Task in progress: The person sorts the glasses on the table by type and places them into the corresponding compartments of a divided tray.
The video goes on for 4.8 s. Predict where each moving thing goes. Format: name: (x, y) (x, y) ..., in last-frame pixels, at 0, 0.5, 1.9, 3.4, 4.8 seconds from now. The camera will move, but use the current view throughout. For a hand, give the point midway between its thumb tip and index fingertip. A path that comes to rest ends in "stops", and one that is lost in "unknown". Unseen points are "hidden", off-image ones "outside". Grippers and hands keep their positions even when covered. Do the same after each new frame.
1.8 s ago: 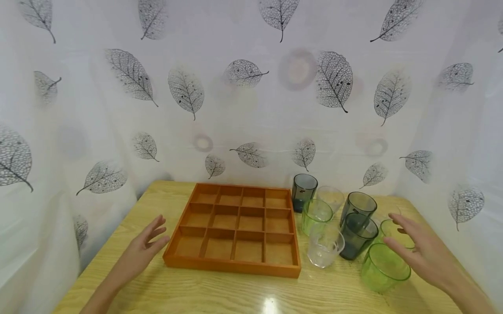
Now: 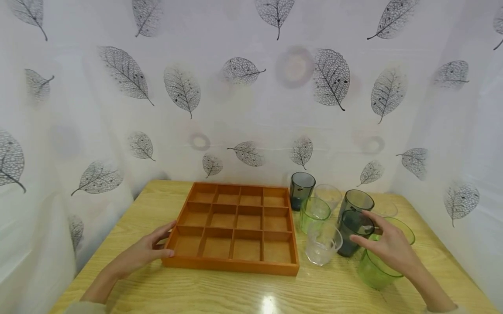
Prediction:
dark grey glass: (354, 234) (360, 227) (305, 190) (234, 178) (227, 186)
right hand: (357, 225) (364, 217) (306, 175) (233, 165) (237, 171)

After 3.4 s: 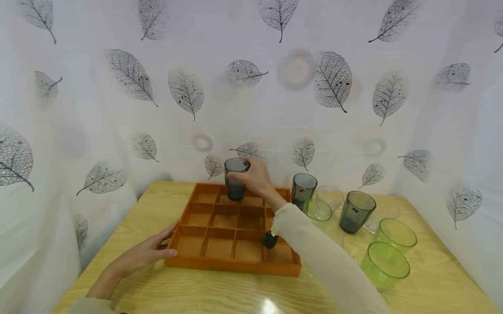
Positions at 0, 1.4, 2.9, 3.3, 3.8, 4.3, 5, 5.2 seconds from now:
dark grey glass: (237, 179) (230, 187) stops
right hand: (235, 166) (240, 172) (320, 185) (319, 183) (312, 182) (307, 182) (306, 181) (308, 177)

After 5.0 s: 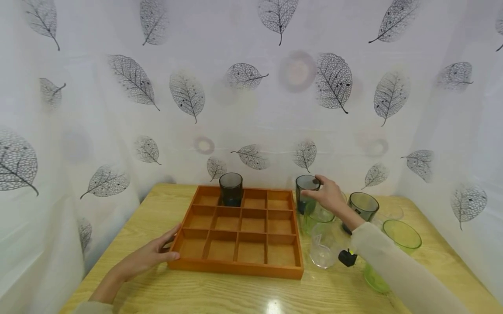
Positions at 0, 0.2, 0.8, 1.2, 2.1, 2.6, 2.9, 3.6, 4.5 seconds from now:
dark grey glass: (307, 194) (308, 190) (300, 183) (286, 182) (260, 184) (257, 187) stops
right hand: (308, 183) (310, 179) (304, 168) (289, 169) (262, 171) (259, 173) (257, 180) (270, 180) (310, 191)

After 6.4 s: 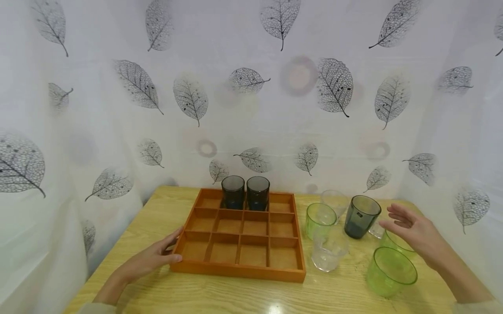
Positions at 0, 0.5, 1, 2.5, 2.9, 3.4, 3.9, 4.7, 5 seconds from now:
dark grey glass: (362, 217) (362, 217) (361, 217) (366, 208) (357, 199) (334, 187) (309, 183) (288, 186) (285, 188)
right hand: (387, 214) (375, 208) (368, 206) (373, 193) (362, 183) (338, 171) (310, 169) (290, 173) (287, 176)

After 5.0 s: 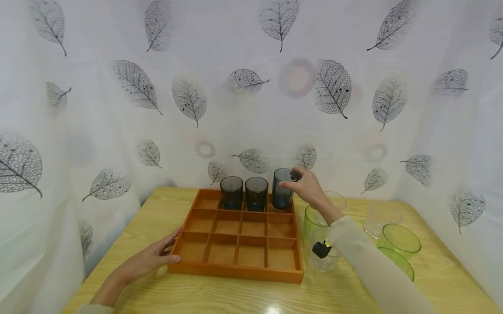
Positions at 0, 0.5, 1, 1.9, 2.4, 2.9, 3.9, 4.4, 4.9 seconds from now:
green glass: (395, 266) (395, 266) (395, 266) (395, 266) (395, 266) (395, 266) (395, 266) (390, 276) (388, 273)
right hand: (285, 177) (283, 182) (287, 174) (329, 200) (358, 216) (389, 235) (398, 262) (392, 266) (391, 264)

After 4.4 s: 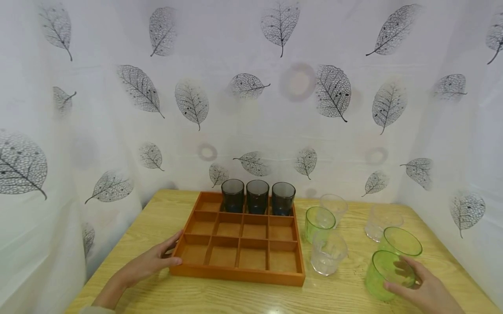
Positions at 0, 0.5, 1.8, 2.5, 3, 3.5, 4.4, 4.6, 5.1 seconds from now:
green glass: (389, 276) (389, 273) (356, 263) (318, 251) (282, 235) (259, 224) (233, 213) (231, 214) (229, 219)
right hand: (394, 269) (392, 267) (356, 253) (318, 239) (282, 224) (258, 212) (234, 203) (231, 204) (230, 210)

